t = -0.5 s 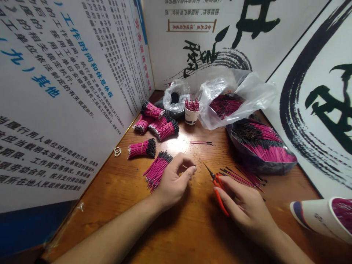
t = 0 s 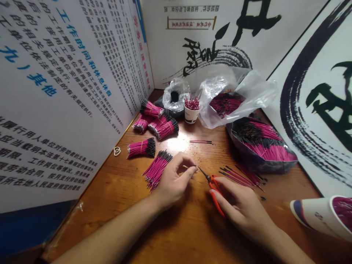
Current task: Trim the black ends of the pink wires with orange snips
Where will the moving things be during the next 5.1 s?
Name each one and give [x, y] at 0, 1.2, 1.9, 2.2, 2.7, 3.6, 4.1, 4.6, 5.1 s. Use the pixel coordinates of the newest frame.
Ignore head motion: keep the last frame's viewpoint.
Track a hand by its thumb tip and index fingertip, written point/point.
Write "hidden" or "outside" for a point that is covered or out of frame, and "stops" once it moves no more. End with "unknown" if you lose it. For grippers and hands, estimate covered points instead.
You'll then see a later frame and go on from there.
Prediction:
orange-handled snips: [214, 188] [215, 187] [213, 188] [213, 188] [213, 188] [214, 189] [221, 178] [240, 173] [270, 171]
left hand: [196, 168]/[194, 168] [196, 167]/[195, 169] [197, 168]/[195, 169] [197, 169]/[195, 170] [197, 168]/[195, 170] [197, 169]/[195, 170] [196, 173]/[195, 176] [173, 155]/[169, 160] [230, 174]/[227, 170]
right hand: [213, 192]/[209, 187] [214, 190]/[211, 187] [213, 193]/[209, 191] [214, 192]/[211, 193] [212, 193]/[209, 191] [212, 193]/[210, 192] [217, 181]/[214, 178] [235, 171]/[235, 163] [256, 167]/[259, 171]

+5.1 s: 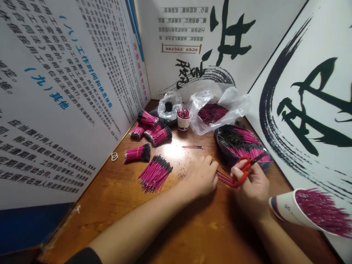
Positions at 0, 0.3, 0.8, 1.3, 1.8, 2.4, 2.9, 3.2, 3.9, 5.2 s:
orange-handled snips: [245, 169] [236, 176] [225, 181] [203, 180] stops
pink wire with black end: [223, 177] [221, 179] [213, 176] [178, 164] [185, 166] stops
left hand: [216, 175]/[215, 172] [216, 174]/[214, 173] [206, 169]/[206, 173] [181, 163]/[183, 164] [188, 165]/[190, 168] stops
right hand: [234, 167]/[237, 170] [224, 169]/[231, 177] [213, 174]/[222, 182] [204, 186]/[201, 179] [204, 185]/[201, 177] [204, 185]/[203, 179] stops

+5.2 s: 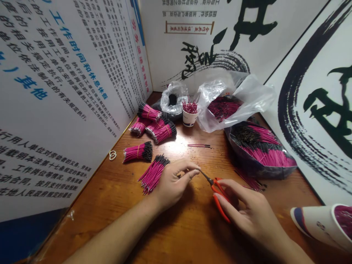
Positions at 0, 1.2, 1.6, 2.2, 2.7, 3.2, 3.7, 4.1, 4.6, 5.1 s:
orange-handled snips: [217, 190] [217, 190] [217, 190] [217, 190] [217, 191] [221, 189] [230, 179] [226, 181] [223, 180] [219, 193]
pink wire with black end: [190, 170] [190, 170] [190, 170] [190, 170] [191, 171] [192, 171] [174, 166] hidden hidden hidden
pink wire with black end: hidden hidden hidden hidden hidden hidden hidden [176, 175] [181, 177] [188, 172]
left hand: [199, 170]/[201, 175] [199, 171]/[201, 175] [198, 171]/[200, 175] [198, 171]/[199, 178] [199, 172]/[200, 178] [199, 172]/[201, 176] [181, 164]/[176, 174] [181, 158]/[178, 166] [184, 160]/[183, 169] [196, 173]/[199, 174]
right hand: [218, 195]/[215, 188] [218, 196]/[215, 188] [217, 196]/[215, 189] [218, 195]/[216, 190] [217, 197]/[215, 190] [221, 195]/[219, 189] [233, 186]/[233, 181] [231, 188]/[229, 185] [223, 186]/[223, 181] [219, 200]/[218, 192]

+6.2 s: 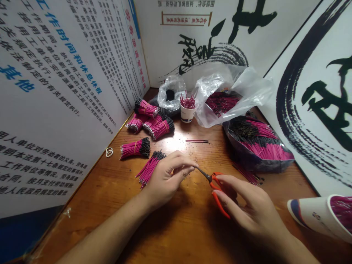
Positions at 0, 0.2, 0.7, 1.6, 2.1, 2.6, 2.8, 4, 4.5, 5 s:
orange-handled snips: [216, 186] [216, 186] [216, 186] [216, 188] [218, 184] [225, 178] [226, 177] [225, 177] [227, 178] [223, 177]
pink wire with black end: hidden hidden hidden hidden hidden hidden hidden hidden [216, 179] [210, 157]
left hand: [194, 168]/[200, 170] [195, 169]/[200, 171] [196, 168]/[197, 169] [197, 169]/[198, 171] [193, 167]/[194, 171] [166, 157]/[163, 163] [169, 163]/[163, 165] [200, 188]/[197, 191] [211, 182]/[209, 181] [212, 149]/[209, 158]
right hand: [219, 192]/[215, 182] [219, 191]/[214, 182] [217, 191]/[214, 183] [218, 193]/[214, 184] [219, 188]/[218, 182] [228, 183]/[230, 183] [229, 181]/[232, 183] [226, 181]/[230, 182] [227, 182]/[228, 180] [218, 183]/[217, 180]

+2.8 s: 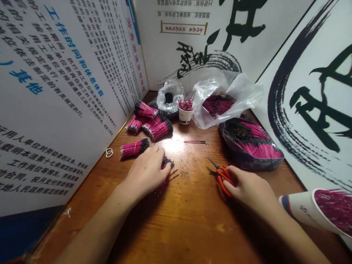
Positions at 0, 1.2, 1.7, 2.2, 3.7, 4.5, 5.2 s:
orange-handled snips: [222, 176] [221, 176] [223, 176] [219, 175] [214, 177] stops
pink wire with black end: hidden hidden [213, 177] [206, 156] [189, 157] [192, 156] [192, 157]
left hand: [168, 162]/[162, 165] [198, 186]/[195, 188] [208, 180]/[206, 179] [208, 149]/[205, 156] [195, 158]/[195, 160] stops
right hand: [225, 179]/[228, 181] [223, 179]/[226, 181] [223, 180]/[224, 178] [214, 180]/[214, 178] [213, 179]/[211, 177] [212, 179]/[208, 178] [211, 180]/[208, 176]

